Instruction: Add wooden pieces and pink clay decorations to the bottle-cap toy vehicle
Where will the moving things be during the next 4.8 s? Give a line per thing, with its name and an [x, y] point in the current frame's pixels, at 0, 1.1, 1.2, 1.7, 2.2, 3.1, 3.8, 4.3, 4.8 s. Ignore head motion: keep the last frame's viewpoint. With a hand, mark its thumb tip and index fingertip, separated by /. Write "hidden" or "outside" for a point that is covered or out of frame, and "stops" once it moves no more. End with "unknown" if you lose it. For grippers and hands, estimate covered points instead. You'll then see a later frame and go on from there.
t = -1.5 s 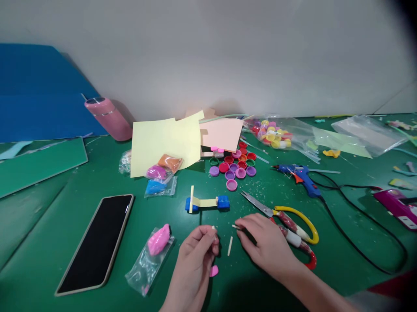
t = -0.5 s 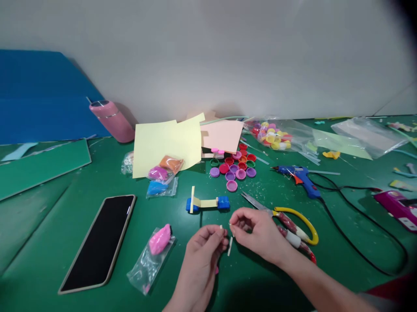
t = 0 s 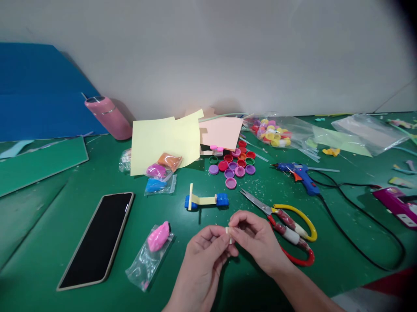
short wooden stick: [226, 231] [229, 233] [229, 233] [229, 232] [229, 228] [227, 220] [222, 220] [225, 228] [225, 228]
short wooden stick: [229, 231] [231, 233] [231, 233] [233, 232] [232, 228] [230, 221] [224, 221] [227, 229] [227, 228]
left hand: [231, 232]/[231, 237] [235, 234]/[235, 244] [235, 233]/[236, 243] [230, 228]/[239, 238] [238, 252]/[239, 267] [232, 226]/[239, 223] [229, 221]/[231, 223] [230, 225]/[232, 232] [231, 227]/[233, 234]
right hand: [229, 230]/[230, 230] [231, 230]/[230, 237] [227, 228]/[232, 236] [228, 221]/[234, 230] [236, 244]/[237, 250] [231, 223]/[230, 236] [229, 229]/[226, 238] [230, 237]/[233, 217] [230, 238]/[234, 220]

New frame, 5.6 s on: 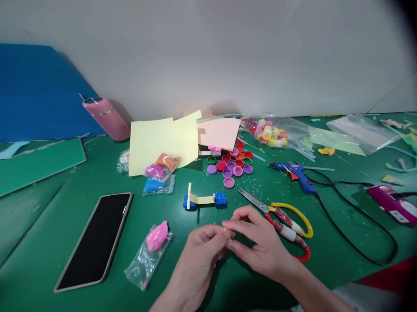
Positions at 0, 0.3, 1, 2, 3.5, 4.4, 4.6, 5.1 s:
scissors with red and yellow handles: [278, 218] [278, 218] [278, 218] [278, 218] [277, 218] [265, 250] stops
short wooden stick: [225, 230] [228, 232] [223, 224] [226, 227] [222, 227] [227, 242] [228, 243] hidden
short wooden stick: [229, 231] [231, 232] [226, 224] [228, 227] [225, 228] [229, 242] [231, 243] hidden
left hand: [232, 232]/[232, 244] [225, 226]/[226, 247] [229, 225]/[227, 233] [230, 229]/[233, 233] [228, 228]/[230, 235] [228, 251]/[240, 249] [227, 250]/[240, 251] [226, 248]/[238, 253]
right hand: [231, 243]/[220, 228] [232, 239]/[223, 223] [230, 243]/[224, 217] [230, 237]/[223, 223] [296, 243]/[286, 216] [280, 285]/[267, 228] [279, 290]/[268, 227] [280, 281]/[268, 239]

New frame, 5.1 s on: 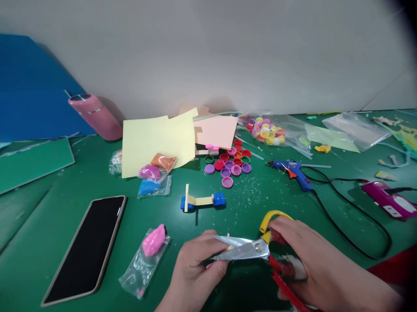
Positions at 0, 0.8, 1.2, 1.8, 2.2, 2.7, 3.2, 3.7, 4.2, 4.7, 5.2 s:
scissors with red and yellow handles: [267, 252] [266, 254] [266, 255] [265, 254] [270, 241] [269, 253] [272, 254] [288, 217] [292, 218] stops
short wooden stick: hidden hidden hidden hidden [225, 246] [226, 252] [234, 264] [220, 229] [227, 230] [229, 234] [223, 229]
short wooden stick: hidden hidden hidden hidden [228, 246] [232, 255] [236, 264] [223, 229] [229, 231] [231, 237] [226, 229]
left hand: [227, 253]/[240, 257] [228, 257]/[238, 259] [227, 255]/[240, 254] [225, 254]/[235, 260] [227, 250]/[233, 259] [228, 261]/[229, 252] [234, 262]/[237, 277] [223, 228]/[228, 233] [228, 232]/[231, 233] [234, 235]/[241, 245] [229, 231]/[234, 237]
right hand: [282, 282]/[269, 240] [278, 269]/[279, 254] [277, 271]/[278, 256] [276, 266]/[278, 255] [274, 261]/[281, 247] [276, 276]/[276, 249] [271, 265]/[283, 252] [292, 227]/[292, 211] [230, 240]/[224, 224] [231, 245]/[224, 231] [235, 237]/[228, 233]

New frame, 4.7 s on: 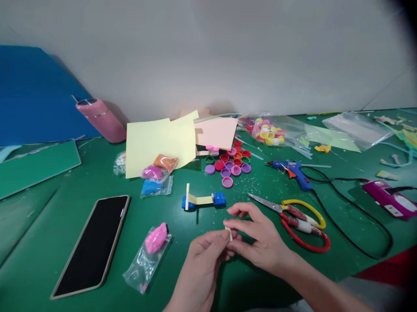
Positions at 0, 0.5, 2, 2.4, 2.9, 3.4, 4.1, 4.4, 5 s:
short wooden stick: [227, 231] [222, 226] [206, 232] [221, 224] [222, 226] [222, 228] [217, 222] [219, 222] [220, 222]
short wooden stick: [230, 233] [225, 226] [210, 232] [223, 224] [226, 228] hidden hidden hidden hidden
short wooden stick: [226, 233] [226, 233] [225, 241] hidden hidden hidden [227, 226] [220, 232] [231, 221]
left hand: [232, 232]/[239, 241] [228, 228]/[233, 234] [215, 234]/[218, 239] [222, 228]/[227, 237] [221, 230]/[225, 233] [224, 231]/[231, 243] [221, 225]/[226, 233] [222, 226]/[226, 237] [227, 232]/[228, 239]
right hand: [230, 241]/[223, 228] [234, 234]/[227, 230] [227, 239]/[231, 241] [235, 235]/[234, 237] [237, 236]/[233, 238] [229, 226]/[221, 206] [227, 215]/[228, 225] [223, 225]/[222, 232] [221, 226]/[221, 230]

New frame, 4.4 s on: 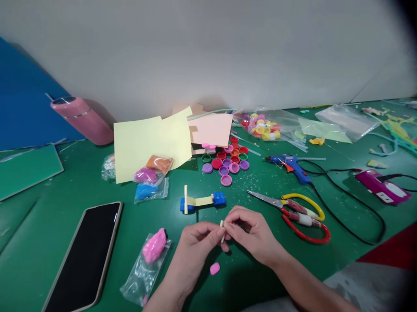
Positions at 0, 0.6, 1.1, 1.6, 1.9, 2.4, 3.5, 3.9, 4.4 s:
blue hot glue gun: [289, 165] [289, 165] [289, 165] [289, 165] [289, 165] [291, 163] [281, 225] [278, 226] [277, 228]
short wooden stick: [223, 235] [233, 222] [240, 213] [236, 228] stops
left hand: [225, 228]/[229, 239] [230, 234]/[231, 241] [226, 228]/[225, 236] [219, 222]/[220, 228] [218, 222]/[219, 227] [216, 222]/[217, 228] [215, 228]/[219, 232] stops
right hand: [225, 227]/[225, 234] [223, 229]/[224, 232] [240, 209]/[239, 216] [251, 217]/[250, 217] [299, 191]/[302, 181] [298, 166]/[300, 173] [288, 252]/[281, 244] [286, 254]/[274, 232] [285, 254]/[273, 232]

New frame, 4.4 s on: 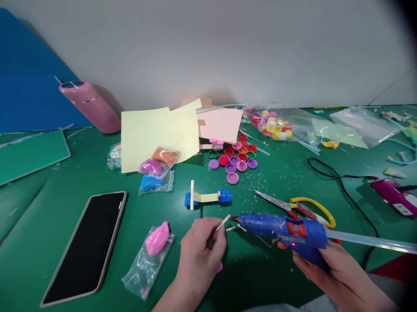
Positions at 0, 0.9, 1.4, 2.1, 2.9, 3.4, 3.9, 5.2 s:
blue hot glue gun: [291, 233] [288, 237] [294, 234] [290, 237] [294, 234] [292, 230] [304, 173] [296, 181]
right hand: [296, 261]/[283, 237] [293, 262]/[281, 241] [297, 261]/[284, 241] [296, 263]/[282, 241] [296, 260]/[284, 243] [296, 254]/[287, 246] [307, 189]/[306, 187] [249, 227]/[242, 229]

